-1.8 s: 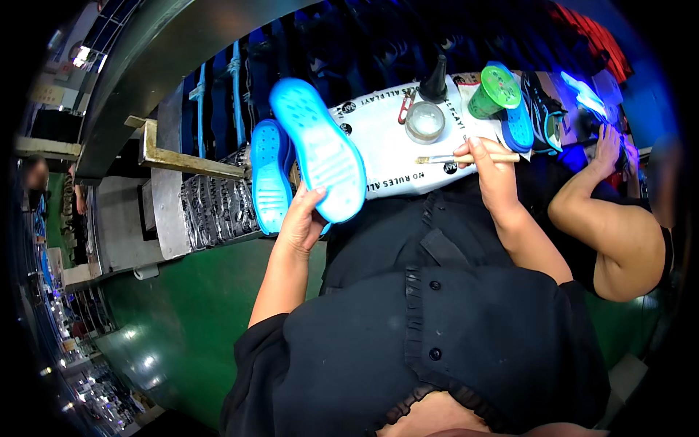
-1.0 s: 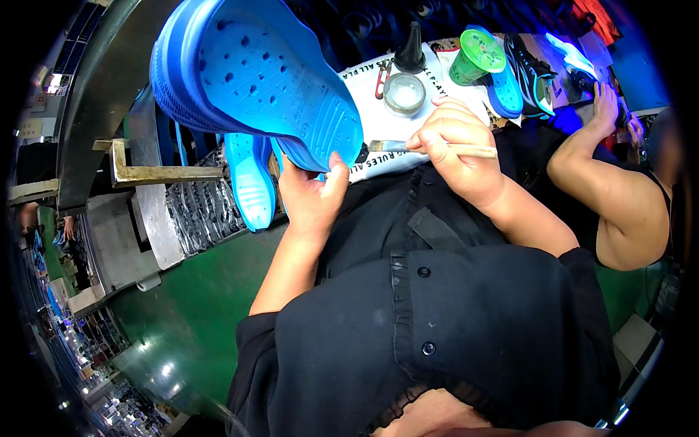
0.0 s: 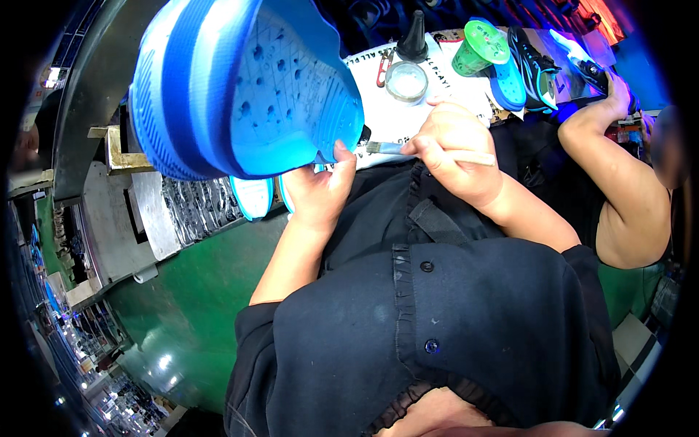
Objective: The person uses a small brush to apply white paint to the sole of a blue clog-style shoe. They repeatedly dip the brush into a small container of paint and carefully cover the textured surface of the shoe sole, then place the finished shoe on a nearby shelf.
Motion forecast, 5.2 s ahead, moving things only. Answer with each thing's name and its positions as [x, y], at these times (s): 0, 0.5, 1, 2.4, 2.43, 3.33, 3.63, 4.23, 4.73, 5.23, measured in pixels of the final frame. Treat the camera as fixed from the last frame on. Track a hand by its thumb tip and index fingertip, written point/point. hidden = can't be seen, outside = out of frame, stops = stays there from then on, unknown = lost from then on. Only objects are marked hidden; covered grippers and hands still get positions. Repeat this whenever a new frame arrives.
small wooden-handled brush: [430, 152] [435, 142] [480, 131] [467, 122] [467, 123] [438, 131] [443, 130] [443, 137] [445, 135] [436, 134]
blue shoe sole: [251, 90] [250, 88] [214, 53] hidden hidden hidden hidden hidden hidden hidden
blue shoe sole: [252, 197] [252, 197] [252, 197] [256, 149] [256, 150] [283, 60] [282, 62] [271, 65] [250, 76] [252, 73]
left hand: [344, 147]/[315, 126] [341, 148]/[325, 128] [318, 133]/[281, 103] [240, 174]/[230, 174] [244, 173]/[238, 171] [349, 138]/[329, 117] [347, 141]/[330, 122] [350, 140]/[335, 124] [346, 138]/[335, 126] [344, 138]/[318, 117]
right hand: [417, 145]/[419, 152] [425, 135]/[426, 141] [463, 121]/[457, 126] [466, 109]/[456, 119] [467, 107]/[457, 119] [426, 122]/[428, 131] [431, 119]/[432, 130] [432, 129]/[433, 136] [435, 126]/[431, 136] [432, 122]/[429, 132]

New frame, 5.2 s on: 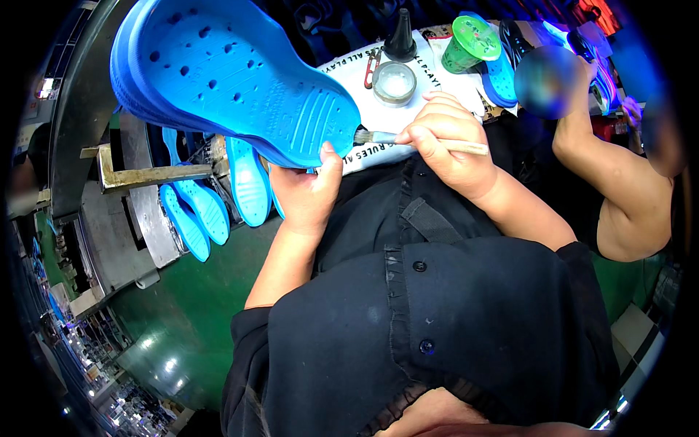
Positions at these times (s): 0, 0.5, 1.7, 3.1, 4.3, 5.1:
small wooden-handled brush: [422, 142] [455, 129] [470, 124] [431, 75] [426, 146] [424, 148]
blue shoe sole: [235, 85] [226, 73] hidden hidden hidden hidden
blue shoe sole: [274, 199] hidden [272, 163] [290, 153] [228, 100] [227, 155]
left hand: [329, 148]/[302, 127] [320, 148]/[303, 129] [267, 176]/[254, 151] [295, 184]/[303, 172] [324, 160]/[309, 151] [331, 156]/[314, 138]
right hand: [416, 130]/[415, 139] [447, 116]/[438, 130] [469, 110]/[454, 124] [424, 62]/[420, 72] [408, 143]/[413, 146] [404, 141]/[410, 150]

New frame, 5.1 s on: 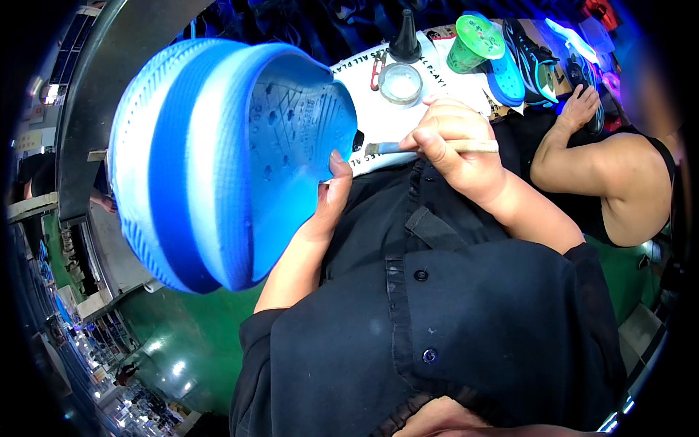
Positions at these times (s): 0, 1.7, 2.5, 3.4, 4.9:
small wooden-handled brush: [431, 146] [452, 122] [428, 80] [451, 77] [424, 144]
blue shoe sole: [256, 161] [256, 161] [285, 169] [250, 104] [242, 106]
left hand: [339, 158]/[322, 139] [236, 193]/[227, 183] [286, 204]/[290, 201] [311, 159]/[297, 144] [335, 158]/[317, 137]
right hand: [411, 140]/[417, 148] [452, 106]/[439, 120] [416, 76]/[419, 78] [450, 57]/[434, 71] [403, 139]/[408, 143]

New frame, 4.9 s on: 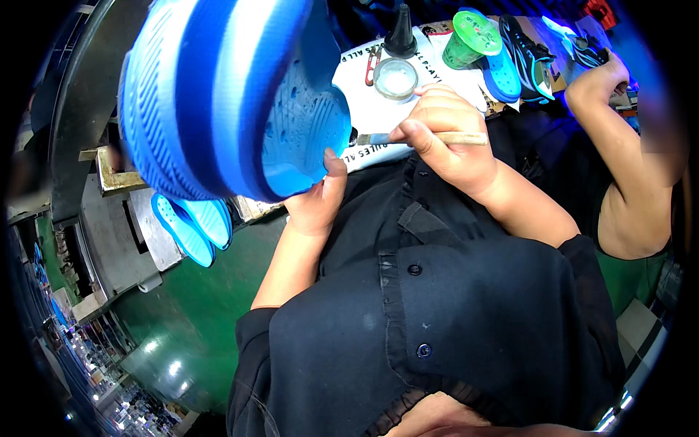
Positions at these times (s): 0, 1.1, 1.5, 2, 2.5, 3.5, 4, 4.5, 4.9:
small wooden-handled brush: [422, 139] [443, 114] [470, 108] [463, 106] [449, 116] [416, 125] [428, 126] [427, 120] [421, 118]
blue shoe sole: [235, 101] [222, 52] hidden hidden hidden hidden hidden hidden hidden
blue shoe sole: [210, 220] [210, 220] [210, 220] [210, 220] [191, 201] [258, 218] [296, 134] stops
blue shoe sole: [181, 231] [181, 231] [181, 231] [181, 231] [181, 231] [181, 231] [181, 231] [196, 222] [243, 217]
left hand: [330, 153]/[312, 132] [285, 164]/[261, 103] unknown
right hand: [400, 134]/[405, 137] [455, 96]/[440, 110] [476, 92]/[460, 105] [464, 89]/[448, 102] [454, 95]/[442, 111] [415, 104]/[405, 123] [429, 104]/[416, 122] [423, 102]/[410, 118] [419, 98]/[407, 115]

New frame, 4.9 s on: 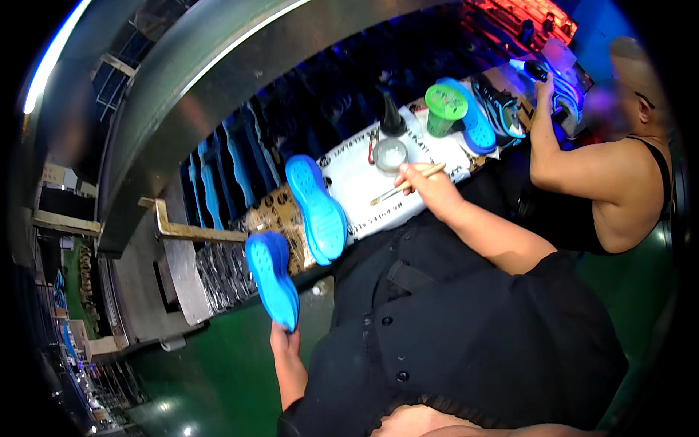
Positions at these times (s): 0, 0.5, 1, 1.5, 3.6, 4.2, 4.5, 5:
small wooden-handled brush: [408, 184] [418, 142] [408, 144] [410, 148] [397, 200] [389, 210] [393, 204] [440, 173]
blue shoe sole: [318, 208] [318, 208] [315, 207] [218, 260] [263, 179] [263, 186] [268, 190] [242, 172]
blue shoe sole: [273, 279] [268, 231] stops
left hand: [284, 323]/[281, 310] [277, 266]/[264, 253] [304, 240]/[298, 239] [256, 304]/[251, 281] [335, 224]/[326, 218] [337, 223]/[321, 213] [338, 223]/[327, 214] [315, 212]/[291, 198]
right hand: [404, 168]/[398, 183] [410, 137]/[411, 142] [397, 142]/[403, 146] [402, 140]/[405, 148] [382, 199]/[387, 202] [373, 209]/[381, 210] [376, 202]/[384, 206] [425, 161]/[416, 174]

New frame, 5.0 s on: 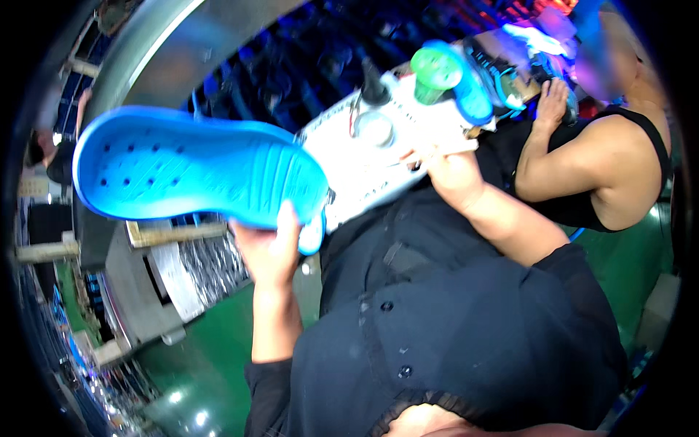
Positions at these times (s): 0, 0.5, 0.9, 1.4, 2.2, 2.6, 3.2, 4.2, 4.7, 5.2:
small wooden-handled brush: [434, 154] [448, 141] [453, 140] [422, 152] [419, 161] [390, 189] [395, 181] [387, 189] [421, 155] [487, 126]
blue shoe sole: [202, 169] outside hidden hidden hidden hidden hidden hidden hidden hidden
blue shoe sole: [244, 223] [244, 223] [244, 223] [250, 221] [235, 193] [236, 154] [231, 159] [216, 169] [223, 102] hidden
left hand: [288, 206]/[261, 190] outside [302, 95]/[287, 82] [253, 254]/[249, 255] [295, 218]/[284, 208] [319, 207]/[309, 198] [319, 209]/[310, 202] [315, 207]/[303, 197] [254, 242]/[252, 172] outside
right hand: [416, 141]/[404, 155] [448, 124]/[435, 139] [452, 124]/[439, 137] [417, 136]/[406, 152] [415, 138]/[402, 156] [371, 186]/[378, 191] [375, 176]/[382, 179] [376, 181]/[377, 186] [425, 139]/[412, 154] [500, 113]/[473, 120]

